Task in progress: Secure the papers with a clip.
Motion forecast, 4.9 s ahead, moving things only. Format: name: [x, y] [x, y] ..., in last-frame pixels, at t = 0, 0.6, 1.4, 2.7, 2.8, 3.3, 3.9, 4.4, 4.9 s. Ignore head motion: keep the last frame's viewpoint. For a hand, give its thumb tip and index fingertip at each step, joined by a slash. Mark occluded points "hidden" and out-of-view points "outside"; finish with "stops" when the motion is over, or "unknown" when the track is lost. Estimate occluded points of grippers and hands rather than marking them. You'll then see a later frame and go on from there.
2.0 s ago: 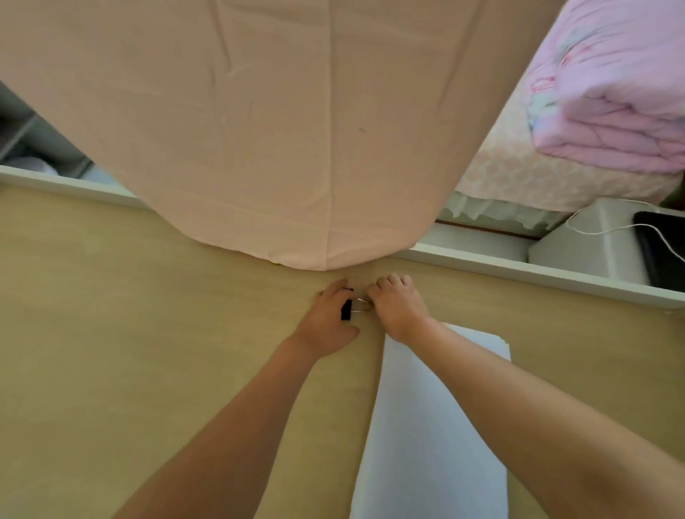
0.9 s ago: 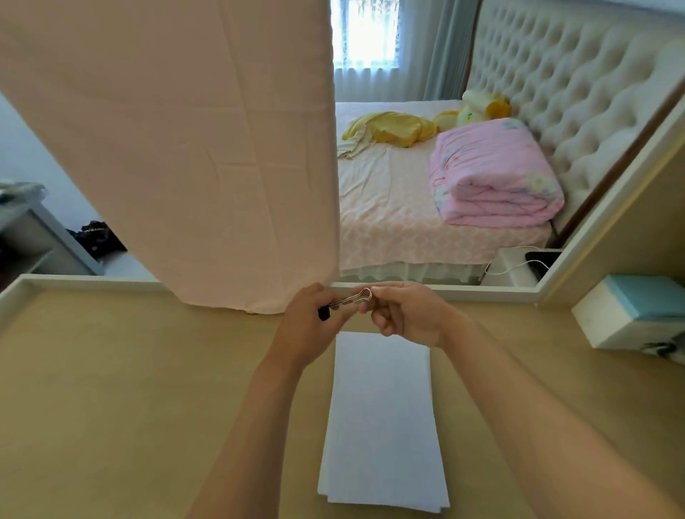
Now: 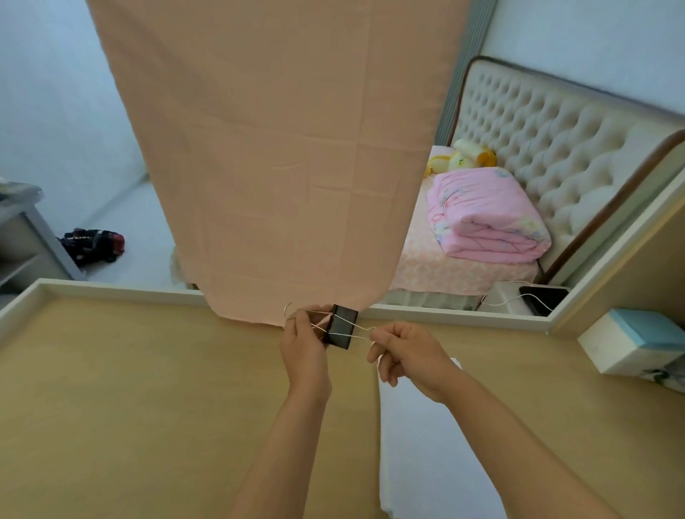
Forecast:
black binder clip: [340, 326] [341, 334] [325, 395] [303, 409] stops
stack of white paper: [433, 441] [433, 441] [433, 441] [420, 433] [416, 433] [412, 429] [415, 399] [407, 395] [403, 384]
left hand: [306, 316]/[325, 309] [302, 327]/[309, 318] [308, 376]/[310, 385] [405, 420]/[368, 400] [401, 420]/[365, 400] [397, 418]/[361, 398] [391, 360]/[382, 346] [388, 383]/[357, 340] [376, 324]/[371, 317]
right hand: [373, 335]/[370, 343] [370, 334]/[354, 334] [325, 388]/[327, 379] [471, 425]/[459, 422] [463, 422]/[454, 422] [445, 412]/[447, 407] [455, 398]/[453, 373] [442, 406]/[449, 373] [444, 391]/[444, 356]

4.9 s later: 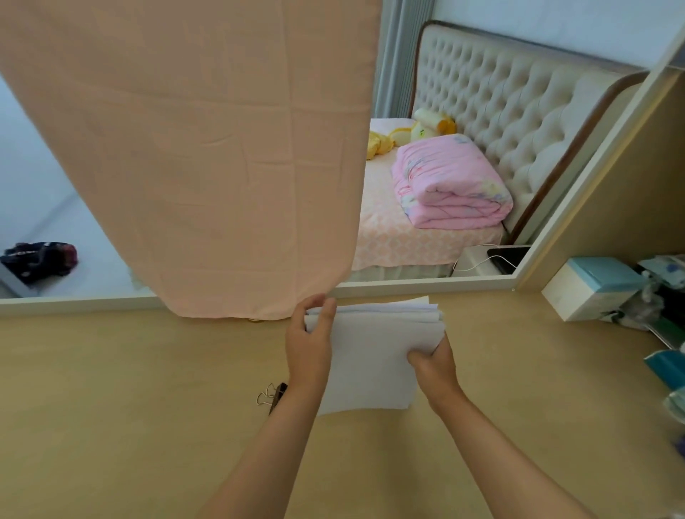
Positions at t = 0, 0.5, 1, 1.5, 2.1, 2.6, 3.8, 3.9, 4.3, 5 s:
stack of white paper: [369, 358] [385, 361] [389, 359] [391, 361] [394, 363] [388, 365] [398, 406] [395, 408] [411, 337] [419, 355]
left hand: [333, 301]/[327, 294] [323, 307]/[315, 297] [324, 304]/[319, 299] [343, 305]/[324, 298] [354, 340]/[323, 311] [362, 334]/[366, 313] [347, 419]/[346, 409] [341, 415]/[340, 411] [348, 368]/[338, 344] [336, 342]/[340, 333]
right hand: [411, 359]/[409, 325] [415, 354]/[416, 324] [413, 355]/[421, 326] [415, 355]/[422, 319] [411, 347]/[419, 325] [394, 325]/[375, 283] [437, 399]/[446, 392] [440, 407]/[444, 398] [451, 359]/[457, 337] [460, 367]/[453, 344]

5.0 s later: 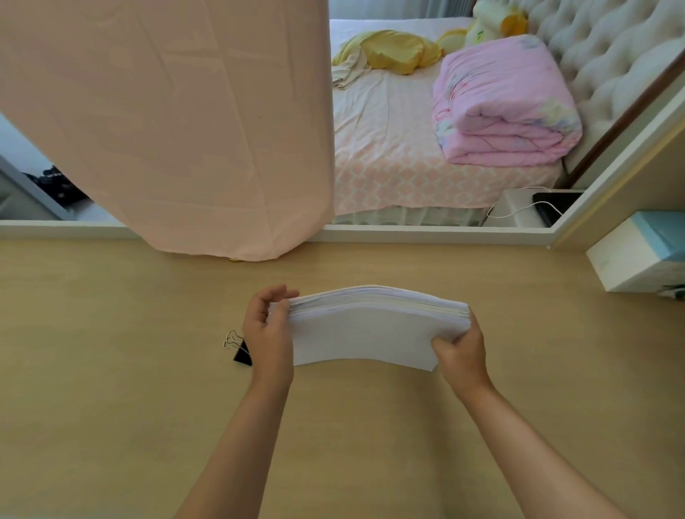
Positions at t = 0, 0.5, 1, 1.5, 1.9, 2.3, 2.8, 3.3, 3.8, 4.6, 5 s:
stack of white paper: [366, 331] [366, 334] [371, 331] [366, 328] [364, 329] [364, 327] [367, 340] [350, 344] [344, 375] [359, 311] [357, 305]
left hand: [284, 300]/[288, 290] [288, 290]/[276, 287] [311, 288]/[308, 285] [252, 296]/[293, 300] [271, 304]/[289, 311] [407, 326]/[410, 281] [365, 311]/[376, 298] [320, 330]/[317, 316] [307, 388]/[304, 366] [332, 312]/[301, 286] [291, 242]/[293, 236]
right hand: [439, 341]/[436, 313] [434, 330]/[435, 315] [437, 330]/[435, 309] [437, 329]/[432, 310] [432, 333]/[428, 319] [430, 333]/[430, 323] [439, 319]/[432, 303] [399, 310]/[378, 317] [380, 373]/[382, 357] [396, 328]/[414, 290] [401, 317]/[408, 279]

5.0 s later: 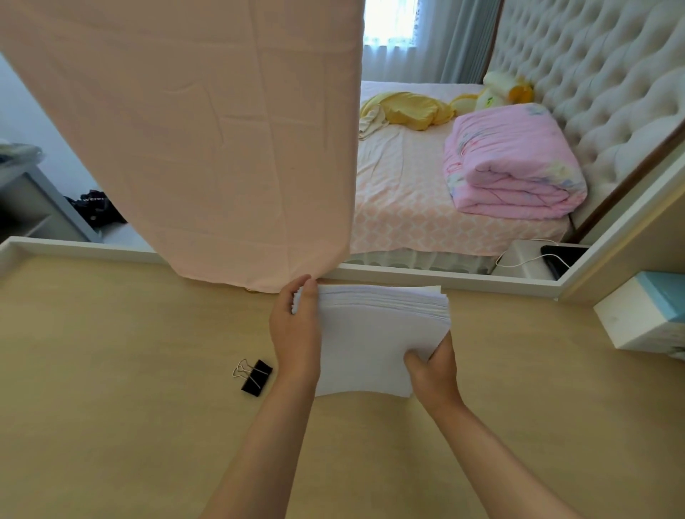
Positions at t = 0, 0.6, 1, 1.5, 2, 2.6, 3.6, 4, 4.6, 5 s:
stack of white paper: [368, 342] [368, 346] [368, 350] [356, 338] [369, 354] [367, 354] [367, 332] [369, 352] [366, 408] [368, 354]
left hand: [312, 279]/[314, 273] [306, 282]/[312, 275] [316, 287]/[327, 284] [438, 326]/[447, 277] [325, 319]/[324, 295] [316, 286]/[324, 280] [357, 307]/[358, 297] [330, 342]/[337, 322] [310, 422]/[316, 407] [315, 371]/[305, 341]
right hand: [410, 358]/[417, 321] [413, 350]/[422, 317] [414, 344]/[427, 314] [402, 328]/[410, 314] [421, 341]/[419, 328] [414, 348]/[422, 315] [434, 297]/[463, 245] [412, 324]/[418, 310] [413, 398]/[417, 384] [424, 366]/[435, 349]

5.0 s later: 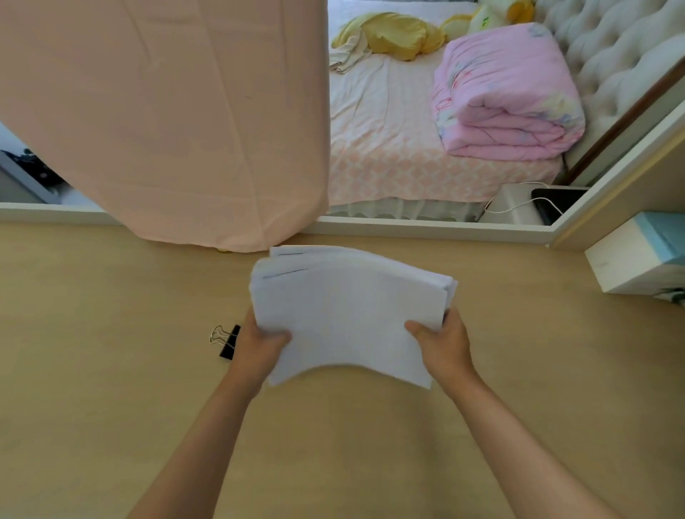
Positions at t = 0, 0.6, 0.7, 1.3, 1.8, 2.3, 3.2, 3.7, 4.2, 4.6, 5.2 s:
black binder clip: [230, 344] [230, 344] [230, 344] [230, 344] [230, 344] [230, 344] [230, 344] [244, 373] [351, 376] stops
stack of white paper: [351, 315] [345, 312] [344, 316] [343, 320] [343, 322] [345, 322] [330, 320] [334, 313] [337, 310] [339, 316] [347, 317]
left hand: [294, 336]/[282, 304] [256, 280]/[268, 281] [261, 276]/[258, 282] [256, 280]/[257, 272] [252, 285]/[258, 275] [326, 314]/[330, 298] [242, 307]/[238, 303] [252, 386]/[256, 356] [350, 361]/[355, 349] [315, 292]/[313, 276] [331, 296]/[339, 284]
right hand: [411, 324]/[423, 306] [396, 330]/[418, 294] [399, 327]/[418, 299] [407, 327]/[414, 299] [411, 323]/[413, 307] [412, 319]/[413, 305] [333, 303]/[352, 299] [334, 293]/[355, 285] [337, 290]/[357, 287] [336, 295]/[354, 287] [365, 297]/[369, 289]

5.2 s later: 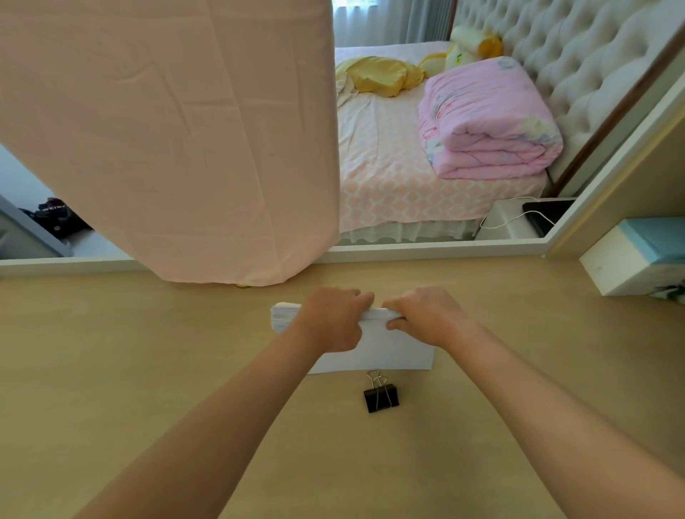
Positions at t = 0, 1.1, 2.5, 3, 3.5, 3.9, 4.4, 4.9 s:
black binder clip: [381, 398] [365, 386] [376, 270] [369, 303] [367, 310] [368, 308] [373, 312] [365, 306]
left hand: [353, 319]/[359, 308] [346, 315]/[345, 304] [345, 311]/[347, 300] [340, 308]/[340, 304] [340, 311]/[337, 305] [341, 311]/[336, 305] [339, 314]/[333, 313] [345, 312]/[341, 308]
right hand: [383, 318]/[386, 310] [372, 379]/[381, 385] [369, 277]/[376, 248] [364, 310]/[366, 286] [360, 321]/[361, 295] [358, 276]/[357, 289] [370, 287]/[373, 291] [358, 348]/[361, 314]

